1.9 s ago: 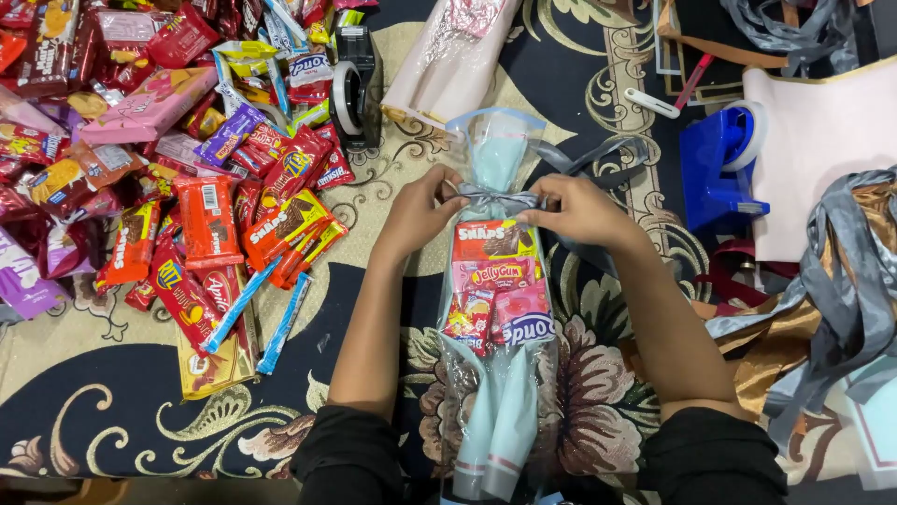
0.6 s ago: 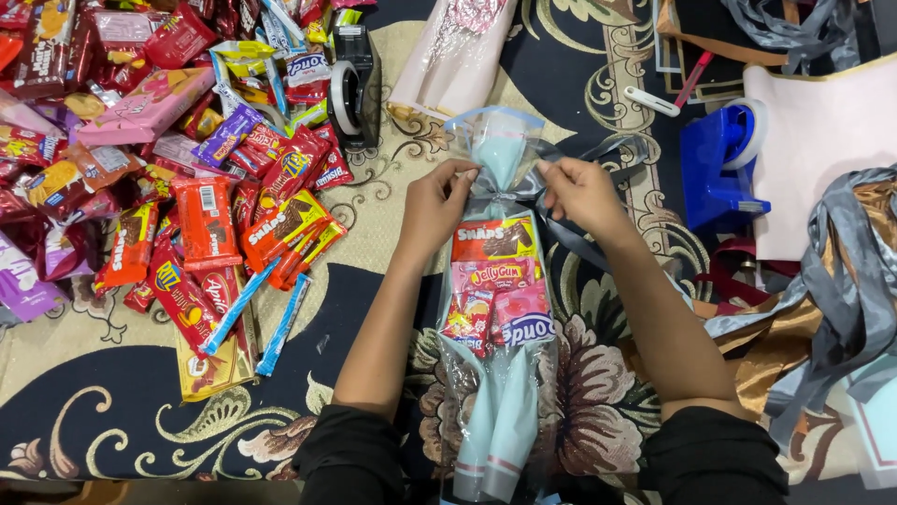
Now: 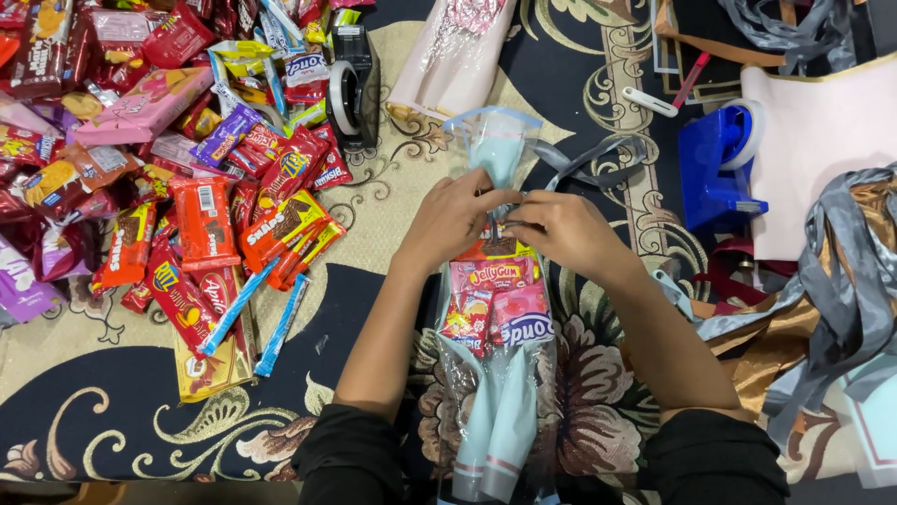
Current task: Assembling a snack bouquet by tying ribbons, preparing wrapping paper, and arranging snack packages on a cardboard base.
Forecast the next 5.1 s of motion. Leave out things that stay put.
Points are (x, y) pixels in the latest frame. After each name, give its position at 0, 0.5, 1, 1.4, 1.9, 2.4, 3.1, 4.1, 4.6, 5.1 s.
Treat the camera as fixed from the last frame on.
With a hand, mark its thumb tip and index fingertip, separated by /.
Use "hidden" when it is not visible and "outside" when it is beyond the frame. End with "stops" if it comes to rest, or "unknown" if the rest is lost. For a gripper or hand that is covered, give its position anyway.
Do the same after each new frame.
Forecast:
snack bouquet in light blue and clear wrap: (495, 297) (498, 298) (497, 295) (498, 295) (500, 295) (496, 301) (490, 295) (468, 299) (455, 318) (474, 279)
left hand: (479, 204)/(518, 198) (481, 208)/(506, 185) (460, 169)/(456, 182) (479, 193)/(470, 191) (466, 206)/(451, 188) (450, 302)/(441, 261) (457, 359)/(457, 333) (456, 282)/(430, 269) (419, 270)/(409, 283) (415, 187)/(450, 182)
right hand: (512, 227)/(509, 219) (502, 269)/(510, 249) (532, 167)/(535, 172) (513, 186)/(521, 184) (519, 187)/(529, 171) (535, 287)/(528, 253) (532, 307)/(527, 292) (524, 365)/(528, 338) (499, 267)/(497, 224) (534, 173)/(520, 155)

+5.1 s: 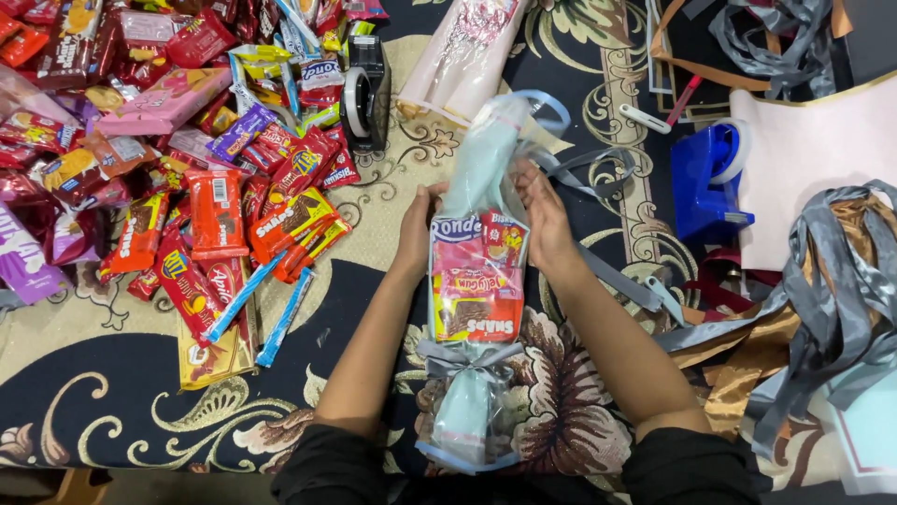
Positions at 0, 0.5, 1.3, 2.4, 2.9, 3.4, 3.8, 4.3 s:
snack bouquet in light blue and clear wrap: (476, 278) (479, 282) (485, 291) (488, 300) stops
left hand: (423, 186)/(456, 184) (446, 196)/(449, 211) (458, 215)/(472, 224) (461, 221)/(455, 211) (457, 218)/(465, 217) (459, 215)/(472, 217) (470, 236)/(475, 231) (461, 231)/(472, 218)
right hand: (535, 178)/(523, 162) (507, 194)/(516, 172) (521, 200)/(510, 210) (525, 215)/(520, 217) (493, 225)/(494, 230) (498, 223)/(501, 216) (492, 234)/(490, 236) (510, 220)/(504, 226)

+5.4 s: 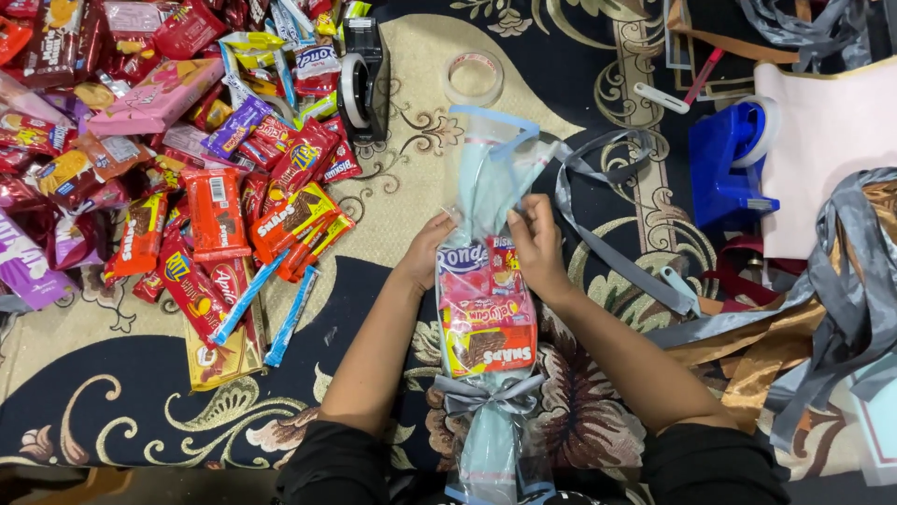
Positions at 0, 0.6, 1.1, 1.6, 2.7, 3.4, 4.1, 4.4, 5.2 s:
left hand: (463, 218)/(479, 209) (467, 214)/(477, 196) (475, 228)/(489, 219) (473, 226)/(482, 223) (476, 232)/(487, 206) (467, 223)/(473, 191) (480, 224)/(490, 216) (481, 241)/(500, 231) (481, 240)/(503, 223)
right hand: (514, 217)/(518, 215) (521, 216)/(514, 215) (497, 202)/(492, 197) (486, 231)/(494, 212) (497, 231)/(491, 198) (501, 221)/(497, 200) (505, 220)/(493, 204) (499, 226)/(494, 198) (517, 114)/(527, 131)

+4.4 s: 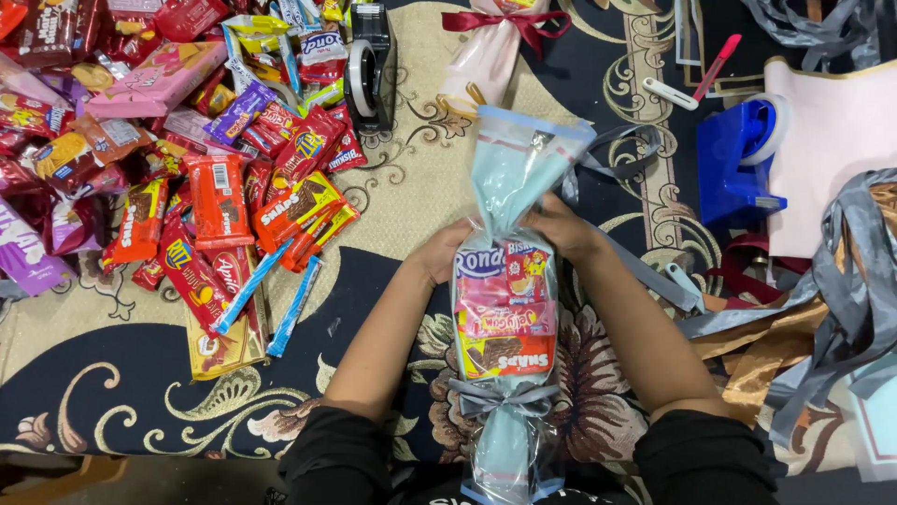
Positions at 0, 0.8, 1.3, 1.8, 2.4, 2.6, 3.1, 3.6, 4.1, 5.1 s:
snack bouquet in light blue and clear wrap: (505, 309) (504, 311) (504, 305) (504, 306) (515, 302) (508, 300) (501, 297) (497, 304) (464, 287) (488, 284)
long grey satin ribbon: (572, 187) (572, 187) (572, 187) (572, 187) (572, 187) (572, 187) (572, 187) (572, 187) (575, 155) (483, 198)
left hand: (490, 235)/(509, 225) (489, 234)/(511, 217) (486, 227)/(505, 205) (492, 220)/(507, 206) (504, 222)/(498, 219) (505, 224)/(504, 222) (494, 223)/(492, 216) (488, 231)/(504, 222) (445, 207)/(467, 193) (466, 215)/(469, 201)
right hand: (509, 220)/(503, 192) (532, 106)/(540, 124) (539, 106)/(563, 121) (509, 223)/(550, 194) (499, 228)/(534, 224) (503, 222)/(531, 224) (518, 222)/(518, 207) (510, 224)/(516, 208) (581, 139)/(580, 132) (532, 178)/(523, 148)

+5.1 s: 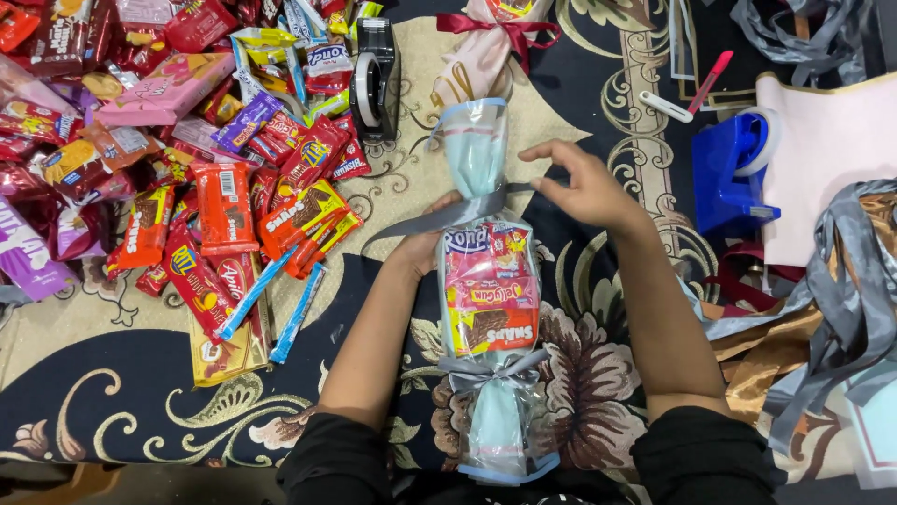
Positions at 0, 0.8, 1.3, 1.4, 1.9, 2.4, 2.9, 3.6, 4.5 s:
snack bouquet in light blue and clear wrap: (489, 289) (492, 288) (492, 289) (493, 289) (501, 293) (499, 301) (507, 305) (514, 312) (512, 317)
long grey satin ribbon: (491, 201) (465, 215) (463, 206) (463, 205) (488, 215) (469, 222) (447, 226) stops
left hand: (468, 220)/(471, 207) (469, 218)/(462, 210) (463, 221)/(467, 214) (462, 218)/(471, 210) (475, 217)/(480, 217) (478, 219)/(481, 219) (489, 226)/(495, 226) (502, 226)/(491, 209) (501, 245)/(508, 233)
right hand: (534, 184)/(525, 155) (473, 198)/(468, 185) (480, 207)/(476, 206) (484, 210)/(482, 212) (512, 215)/(515, 212) (521, 220)/(520, 223) (491, 229)/(489, 217) (526, 235)/(521, 222) (536, 219)/(529, 200)

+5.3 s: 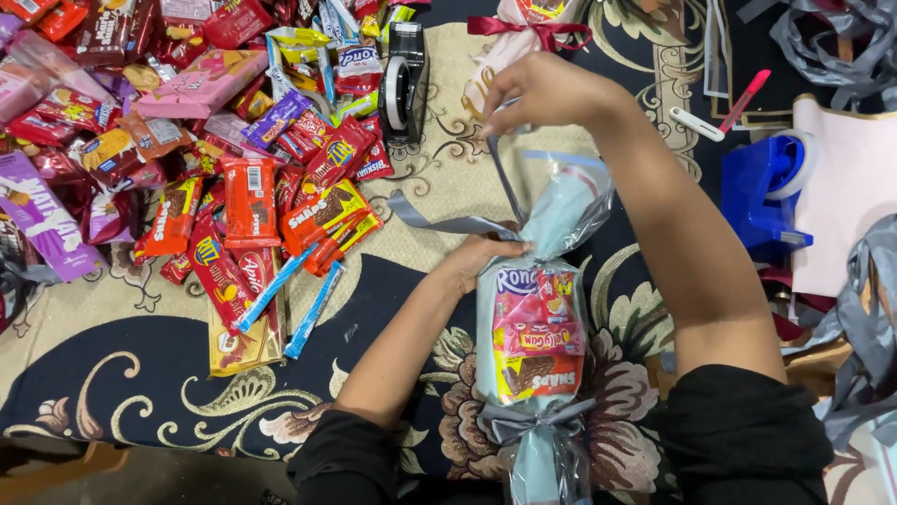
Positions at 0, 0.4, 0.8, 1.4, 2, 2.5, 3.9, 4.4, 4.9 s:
long grey satin ribbon: (510, 231) (480, 238) (532, 248) (519, 245) (516, 257) (520, 263) (462, 195) (461, 216) (474, 173)
left hand: (530, 252)/(525, 249) (521, 246)/(509, 215) (516, 251)/(524, 205) (531, 221)/(526, 209) (524, 217)/(524, 218) (522, 222)/(533, 230) (515, 233)/(534, 230) (507, 233)/(527, 236) (510, 225)/(529, 233)
right hand: (484, 135)/(489, 127) (497, 284)/(495, 284) (575, 258)/(572, 261) (541, 318)/(547, 315) (539, 349)/(540, 355) (600, 356)/(595, 357) (535, 182)/(545, 175) (528, 204)/(536, 200) (526, 189)/(532, 186)

